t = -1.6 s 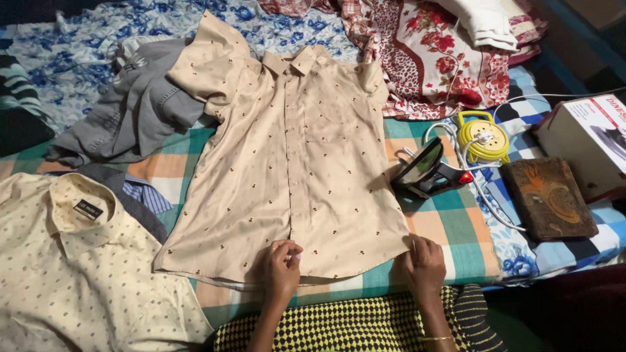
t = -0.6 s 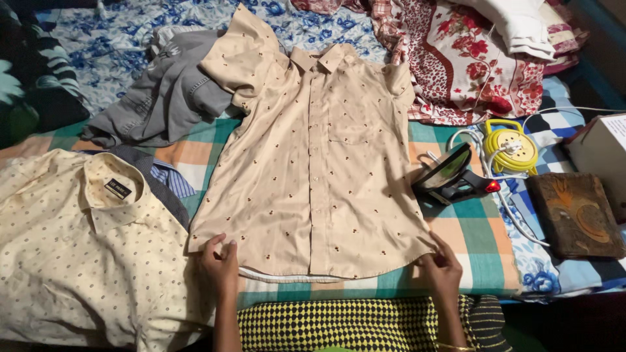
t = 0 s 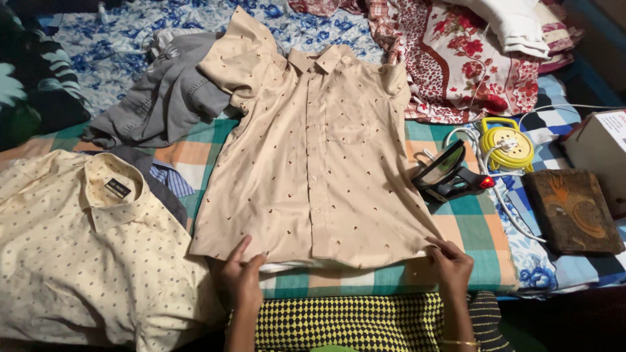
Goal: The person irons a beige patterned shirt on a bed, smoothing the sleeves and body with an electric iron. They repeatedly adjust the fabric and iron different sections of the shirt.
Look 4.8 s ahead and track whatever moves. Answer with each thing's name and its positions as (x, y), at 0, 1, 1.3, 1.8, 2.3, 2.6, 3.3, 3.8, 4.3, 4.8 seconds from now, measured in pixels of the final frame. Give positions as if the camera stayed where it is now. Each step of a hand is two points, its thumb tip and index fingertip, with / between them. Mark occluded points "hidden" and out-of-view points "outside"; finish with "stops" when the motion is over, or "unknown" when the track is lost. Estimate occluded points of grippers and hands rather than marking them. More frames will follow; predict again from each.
beige patterned shirt: (313, 164) (311, 180) (319, 179) (309, 174) stops
black electric iron: (450, 176) (450, 176) (450, 176) (450, 176) (450, 176) (450, 176) (447, 177) (417, 165) (371, 242) (334, 181)
left hand: (266, 257)/(251, 237) (322, 289)/(331, 282) (323, 293)/(330, 289) (344, 260)/(336, 247) (327, 253)/(315, 234) (328, 248)/(316, 224) (271, 224)/(260, 210) (271, 222)/(263, 210) (264, 219)/(261, 213) (261, 218)/(259, 213)
right hand: (431, 249)/(428, 238) (440, 244)/(440, 249) (436, 246)/(441, 251) (406, 238)/(419, 224) (399, 244)/(402, 229) (396, 239)/(409, 222) (459, 187)/(471, 179) (422, 159)/(431, 153) (357, 218)/(378, 217) (319, 156)/(337, 156)

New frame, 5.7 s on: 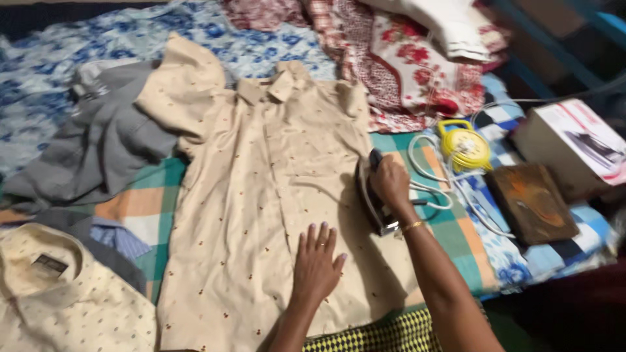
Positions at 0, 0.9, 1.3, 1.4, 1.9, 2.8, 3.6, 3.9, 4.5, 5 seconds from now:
black electric iron: (379, 194) (382, 197) (394, 263) (387, 257) (324, 179) (359, 286) (254, 201) (252, 194) (240, 235) (228, 216)
left hand: (345, 255)/(333, 227) (344, 245)/(336, 225) (235, 253)/(233, 246) (200, 253)/(196, 247) (181, 243)/(172, 250) (188, 269)/(183, 275) (180, 277)/(175, 281) (179, 271)/(176, 274) (191, 283)/(175, 271) (186, 281)/(175, 275)
right hand: (374, 167)/(387, 166) (371, 170)/(384, 168) (376, 238)/(396, 232) (369, 234)/(389, 230) (309, 153)/(328, 150) (340, 265)/(355, 260) (235, 171)/(252, 169) (235, 172)/(250, 161) (221, 214)/(235, 200) (204, 195)/(214, 185)

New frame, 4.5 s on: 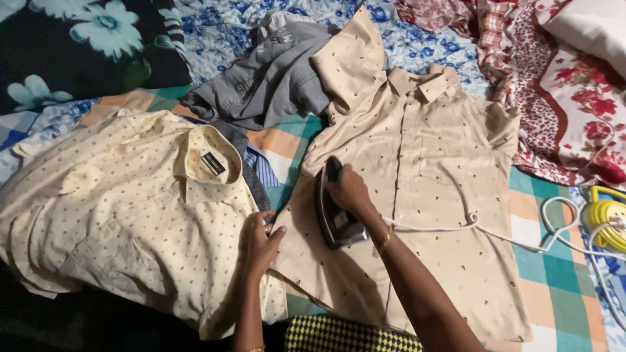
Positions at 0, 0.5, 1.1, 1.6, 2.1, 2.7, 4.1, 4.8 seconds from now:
black electric iron: (338, 207) (328, 186) (318, 273) (410, 285) (421, 254) (416, 175) (398, 186) (466, 255)
left hand: (284, 229)/(273, 213) (280, 225)/(273, 216) (243, 260)/(235, 258) (310, 251)/(307, 244) (369, 241)/(363, 216) (366, 239)/(361, 215) (366, 246)/(360, 221) (365, 245)/(356, 220)
right hand: (330, 182)/(344, 175) (317, 160)/(327, 155) (300, 262)/(310, 241) (399, 267)/(413, 252) (416, 228)/(433, 228) (415, 148)/(429, 148) (391, 161)/(404, 155) (460, 221)/(483, 227)

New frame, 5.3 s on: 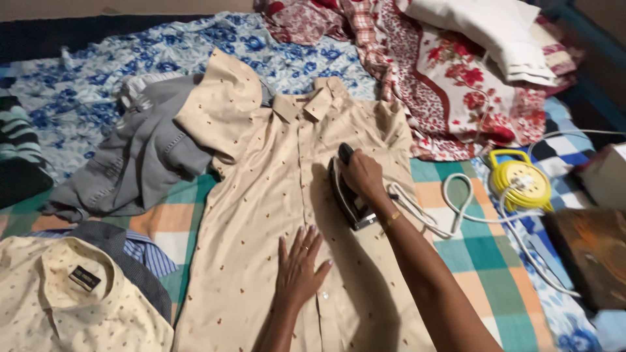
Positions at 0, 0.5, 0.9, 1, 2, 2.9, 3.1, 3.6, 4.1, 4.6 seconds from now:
beige patterned shirt: (309, 230) (309, 230) (309, 230) (309, 230) (309, 230) (309, 230) (309, 230) (320, 240) (305, 239) (305, 239)
black electric iron: (352, 191) (325, 155) (381, 174) (408, 187) (391, 261) (269, 180) (271, 208) (266, 244) (240, 204) (243, 207)
left hand: (331, 262)/(318, 233) (323, 259)/(317, 237) (324, 259)/(319, 236) (324, 260)/(319, 237) (227, 268)/(222, 259) (212, 266)/(207, 263) (211, 247)/(207, 245) (221, 161)/(218, 168) (180, 188)/(181, 191) (232, 276)/(220, 262)
right hand: (337, 161)/(356, 161) (312, 128)/(326, 127) (369, 146)/(383, 144) (396, 154)/(414, 156) (377, 236)/(396, 225) (262, 152)/(281, 146) (260, 178)/(276, 173) (254, 216)/(270, 210) (227, 190)/(234, 176) (228, 188)/(238, 179)

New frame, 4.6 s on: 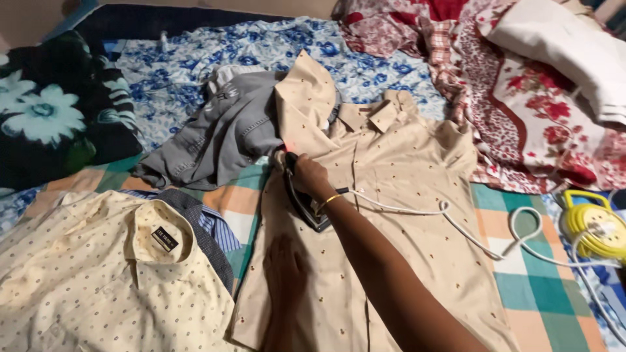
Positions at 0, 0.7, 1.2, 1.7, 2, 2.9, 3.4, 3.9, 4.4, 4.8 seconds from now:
beige patterned shirt: (360, 235) (360, 235) (360, 235) (367, 229) (368, 229) (378, 313) (370, 304) (370, 304) (369, 298) (377, 298)
black electric iron: (307, 194) (446, 239) (569, 283) (575, 292) stops
left hand: (295, 254)/(286, 239) (287, 251)/(285, 239) (283, 250)/(282, 240) (268, 267)/(254, 263) (267, 280)/(254, 284) outside (373, 332)/(365, 308) (347, 242)/(338, 221) (294, 204)/(269, 187) (338, 242)/(328, 221)
right hand: (295, 173)/(304, 167) (448, 223)/(454, 215) (582, 287)/(593, 292) (586, 314)/(598, 318) (512, 321)/(526, 328) outside outside/(486, 325) (425, 234)/(431, 220) (449, 215)/(470, 206) (452, 256)/(468, 245)

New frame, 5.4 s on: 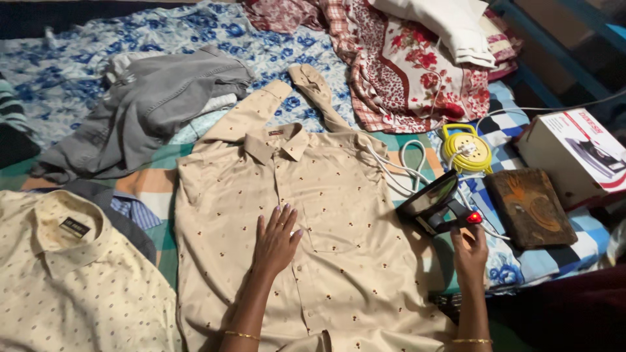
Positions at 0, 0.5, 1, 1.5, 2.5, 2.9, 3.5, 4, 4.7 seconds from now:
black electric iron: (438, 205) (418, 191) (353, 209) (321, 154) (389, 214) (326, 218) (250, 174) (245, 204) (240, 198)
left hand: (300, 231)/(293, 210) (301, 226)/(294, 206) (290, 226)/(281, 215) (287, 231)/(280, 222) (262, 232)/(256, 222) (209, 239)/(202, 230) (207, 243)/(199, 232) (195, 244)/(180, 236) (181, 249)/(170, 240)
right hand: (453, 230)/(466, 220) (415, 184)/(428, 183) (339, 178)/(354, 186) (309, 120)/(319, 122) (380, 187)/(399, 185) (312, 210)/(329, 194) (226, 144)/(247, 139) (219, 179)/(239, 167) (214, 172)/(228, 166)

